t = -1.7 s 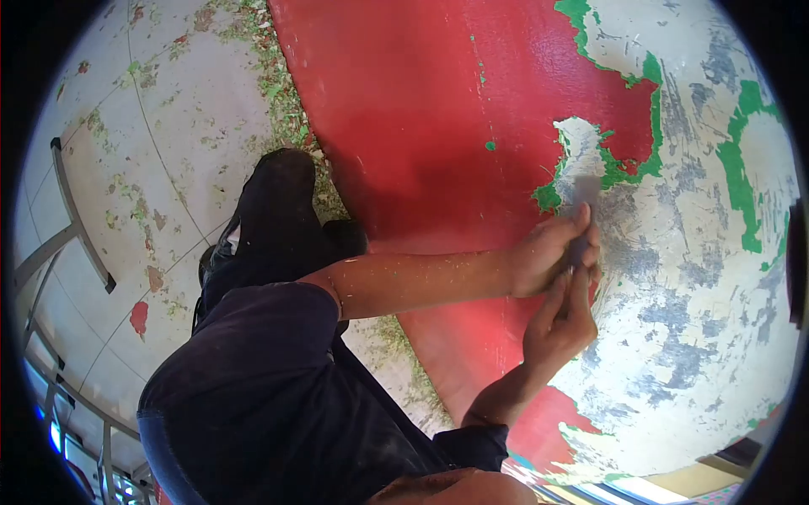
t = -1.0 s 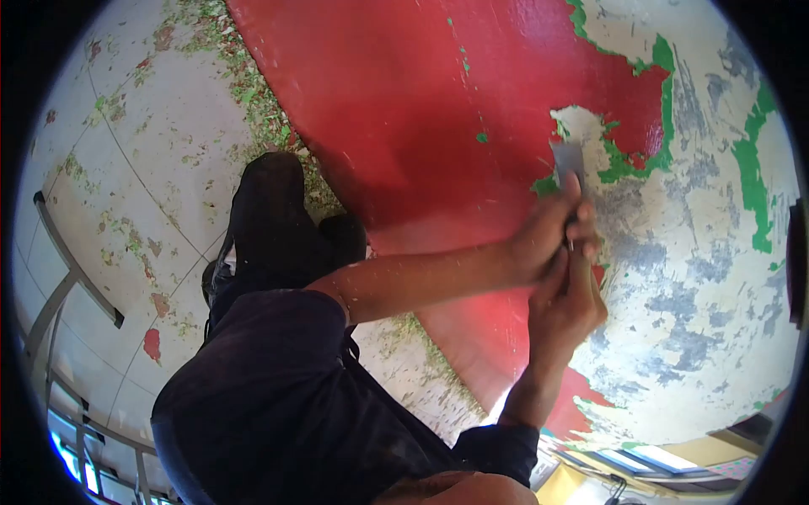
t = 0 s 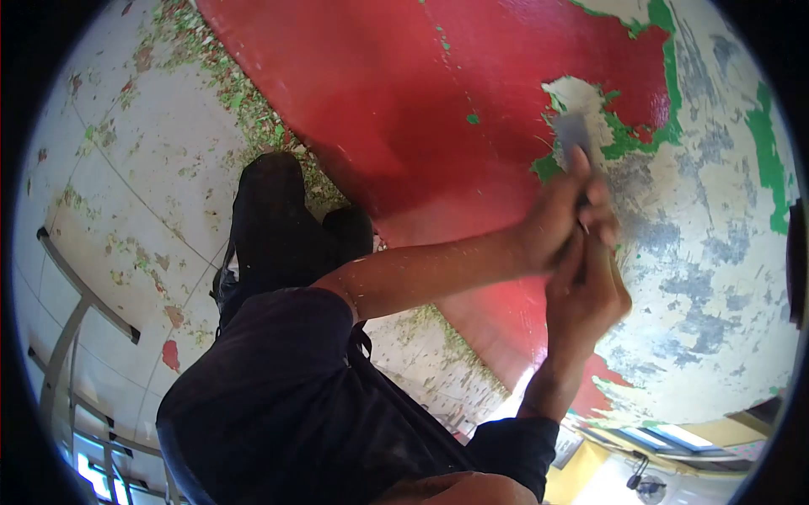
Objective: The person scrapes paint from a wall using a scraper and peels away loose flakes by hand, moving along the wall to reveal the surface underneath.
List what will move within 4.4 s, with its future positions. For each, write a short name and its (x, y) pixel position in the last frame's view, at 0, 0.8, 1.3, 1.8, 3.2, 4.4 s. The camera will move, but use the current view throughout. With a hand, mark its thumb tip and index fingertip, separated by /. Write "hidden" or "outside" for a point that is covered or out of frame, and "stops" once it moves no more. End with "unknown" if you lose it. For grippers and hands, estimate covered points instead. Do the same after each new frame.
metal paint scraper: (582, 189) (568, 173) (591, 198) (579, 182) (572, 179) (553, 105)
left hand: (568, 142)/(588, 200) (553, 133)/(577, 190) (575, 144)/(595, 206) (567, 135)/(587, 196) (586, 130)/(580, 192) (577, 85)/(565, 139)
right hand: (579, 228)/(578, 233) (575, 224)/(576, 220) (585, 231)/(587, 224) (579, 230)/(585, 220) (555, 213)/(570, 193) (528, 158)/(545, 127)

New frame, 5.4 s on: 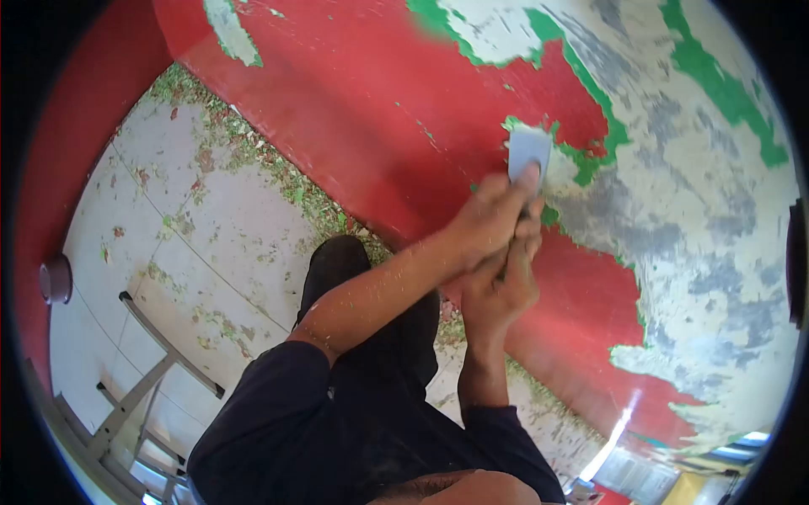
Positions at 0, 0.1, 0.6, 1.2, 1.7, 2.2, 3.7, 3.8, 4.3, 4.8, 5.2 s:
metal paint scraper: (522, 199) (523, 196) (561, 288) (530, 322) (505, 324) (509, 330) (602, 344) (605, 341) (570, 324) (613, 308) (576, 230)
left hand: (532, 162)/(532, 212) (531, 148)/(532, 203) (565, 174)/(553, 155) (514, 128)/(500, 121) (527, 172)/(538, 161) (511, 152)/(511, 155) (582, 156)/(587, 142) (586, 163)/(589, 155) (600, 153)/(589, 149) (568, 223)/(565, 219) (582, 186)/(597, 216)
right hand: (505, 238)/(514, 217) (505, 243)/(511, 226) (539, 314)/(544, 293) (516, 342)/(518, 330) (492, 348)/(497, 333) (498, 352)/(501, 338) (590, 354)/(594, 339) (590, 351)/(599, 335) (577, 318)/(584, 310) (590, 323)/(607, 299) (562, 276)/(587, 237)

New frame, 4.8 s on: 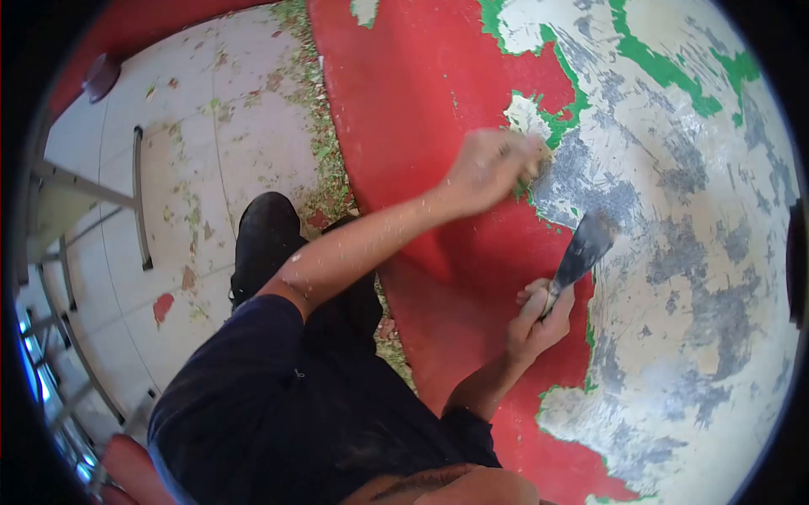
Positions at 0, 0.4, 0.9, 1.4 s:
metal paint scraper: (565, 274) (540, 165) (534, 157) (539, 140)
left hand: (532, 137)/(533, 158) (550, 131)/(560, 164) (546, 130)/(555, 161) (552, 112)/(556, 145)
right hand: (537, 286)/(560, 262) (519, 200)/(549, 175) (514, 182)/(537, 158) (518, 182)/(541, 155)

